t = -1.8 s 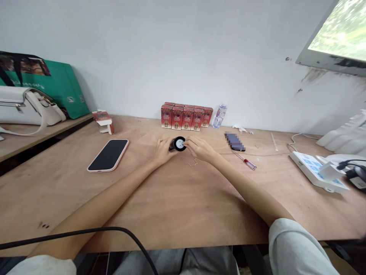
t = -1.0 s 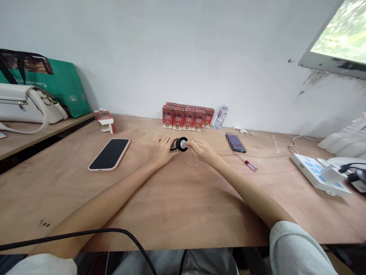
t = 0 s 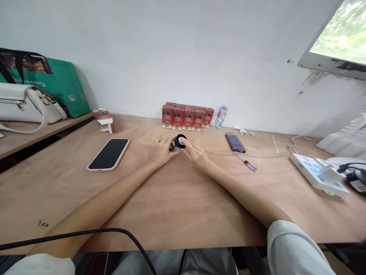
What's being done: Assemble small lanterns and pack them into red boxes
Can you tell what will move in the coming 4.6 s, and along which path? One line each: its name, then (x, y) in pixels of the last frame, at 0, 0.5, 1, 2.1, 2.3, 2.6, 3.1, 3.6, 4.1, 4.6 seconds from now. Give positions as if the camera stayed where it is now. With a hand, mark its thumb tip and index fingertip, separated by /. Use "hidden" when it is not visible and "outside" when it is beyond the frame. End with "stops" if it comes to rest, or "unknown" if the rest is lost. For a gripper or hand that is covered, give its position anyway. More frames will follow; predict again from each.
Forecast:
small black lantern: (178, 143) (179, 143) (180, 145) (172, 137) (171, 137) (170, 136) (171, 137) (171, 137) (174, 139) (178, 142)
thin wire lantern handle: (192, 163) (192, 163) hidden hidden hidden hidden hidden hidden (191, 146) (196, 143)
left hand: (179, 149)/(176, 140) (178, 149)/(176, 139) (182, 151)/(175, 135) (175, 141)/(165, 134) (173, 140)/(165, 136) (171, 138)/(164, 136) (172, 139)/(165, 136) (172, 140)/(165, 137) (174, 141)/(168, 138) (177, 144)/(172, 140)
right hand: (183, 150)/(179, 138) (185, 150)/(178, 143) (182, 152)/(184, 139) (190, 163)/(189, 165) (189, 165)/(187, 167) (187, 164)/(187, 164) (188, 162)/(186, 164) (186, 161)/(185, 163) (194, 141)/(196, 141) (195, 134)/(198, 137)

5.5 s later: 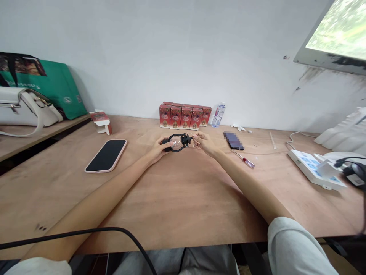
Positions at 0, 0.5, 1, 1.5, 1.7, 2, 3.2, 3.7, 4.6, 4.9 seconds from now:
left hand: (174, 143)/(171, 141) (174, 143)/(171, 141) (173, 143)/(170, 140) (173, 143)/(172, 141) (173, 144)/(172, 141) (173, 144)/(173, 141) (174, 148)/(172, 142) (177, 153)/(172, 144) (177, 151)/(172, 144) (180, 147)/(175, 143)
right hand: (192, 135)/(195, 138) (193, 135)/(195, 138) (193, 135)/(195, 138) (194, 134)/(194, 138) (192, 134)/(193, 139) (192, 135)/(193, 139) (191, 138)/(192, 142) (192, 139)/(195, 146) (193, 136)/(197, 144) (196, 134)/(198, 137)

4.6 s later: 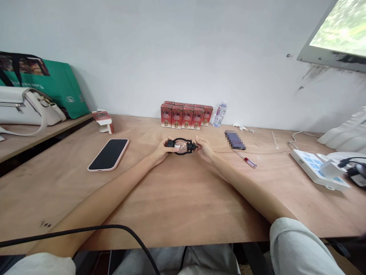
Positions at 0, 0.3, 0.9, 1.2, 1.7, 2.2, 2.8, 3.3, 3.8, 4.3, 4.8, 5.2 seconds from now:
small black lantern: (181, 146) (182, 143) (179, 141) (175, 134) (192, 137) (202, 141) (201, 136) (207, 143) stops
red lantern box with white flaps: (104, 120) (104, 120) (104, 120) (104, 120) (104, 120) (104, 120) (133, 112) (173, 142) (187, 145) (179, 140) (177, 150) (172, 150)
thin wire lantern handle: (196, 147) (197, 142) (194, 137) hidden hidden hidden hidden hidden hidden hidden hidden hidden
left hand: (179, 150)/(173, 143) (181, 147)/(176, 142) (181, 144)/(173, 141) (174, 138)/(169, 139) (174, 135)/(170, 132) (126, 132)/(116, 131) (122, 93)/(119, 90) (156, 121)/(153, 120) (187, 154)/(186, 134) (185, 141)/(179, 122) (180, 134)/(180, 138) (179, 128)/(176, 135)
right hand: (195, 135)/(199, 143) (197, 134)/(200, 136) (195, 135)/(194, 133) (176, 152)/(172, 137) (189, 138)/(199, 126) (199, 142)/(203, 133) (195, 135)/(194, 123) (193, 142)/(182, 135) (195, 140)/(190, 139) (195, 131)/(193, 121) (194, 155)/(192, 154) (189, 151)/(179, 144)

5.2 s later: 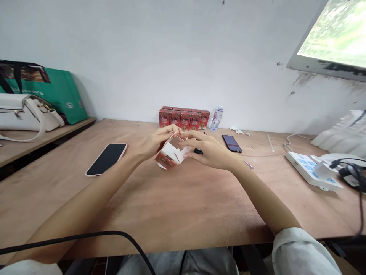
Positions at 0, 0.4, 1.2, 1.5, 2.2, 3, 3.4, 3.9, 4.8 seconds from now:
red lantern box with white flaps: (170, 154) (179, 145) (182, 150) (190, 142) (193, 143) (192, 139) (189, 147) stops
left hand: (177, 133)/(173, 140) (185, 137)/(185, 133) (187, 145)/(190, 135) (194, 152)/(182, 135) (190, 155)/(193, 142) (188, 151)/(193, 142) (188, 154)/(195, 148) (189, 159)/(193, 151) (187, 160)/(185, 152)
right hand: (186, 154)/(177, 148) (186, 147)/(182, 137) (188, 146)/(190, 140) (201, 133)/(198, 129) (198, 133)/(205, 137) unknown

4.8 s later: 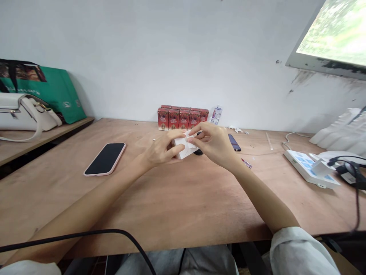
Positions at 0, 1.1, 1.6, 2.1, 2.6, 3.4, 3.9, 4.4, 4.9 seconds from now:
small black lantern: (198, 150) (198, 150) (198, 150) (198, 150) (199, 142) (173, 123) (174, 129) (177, 133) (178, 133)
red lantern box with white flaps: (185, 146) (189, 133) (177, 145) (175, 147) (180, 148) (180, 148) (182, 149) stops
left hand: (185, 159)/(184, 151) (185, 144)/(181, 129) (179, 143)/(171, 130) (177, 155)/(164, 136) (178, 160)/(168, 135) (180, 159)/(170, 134) stops
right hand: (188, 139)/(191, 139) (192, 133)/(193, 119) (179, 144)/(186, 126) (190, 143)/(186, 134) (199, 141)/(199, 132) (186, 121)/(182, 111) (181, 127)/(177, 119) (183, 132)/(176, 131) (180, 139)/(179, 134)

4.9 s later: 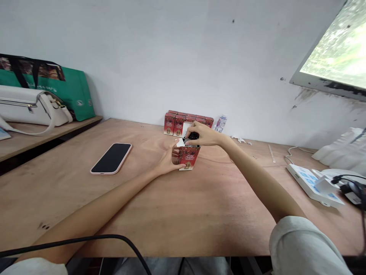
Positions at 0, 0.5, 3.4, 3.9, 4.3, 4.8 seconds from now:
red lantern box with white flaps: (188, 155) (188, 155) (196, 147) (210, 132) (208, 129) (208, 129)
left hand: (185, 166)/(178, 140) (185, 165)/(178, 139) (198, 141)/(203, 129) (162, 137)/(156, 130) (173, 135)/(166, 127) (175, 133)/(163, 128)
right hand: (187, 144)/(187, 140) (189, 146)/(185, 138) (194, 150)/(194, 138) (204, 141)/(210, 125) (203, 139)/(212, 130) (206, 139)/(217, 131)

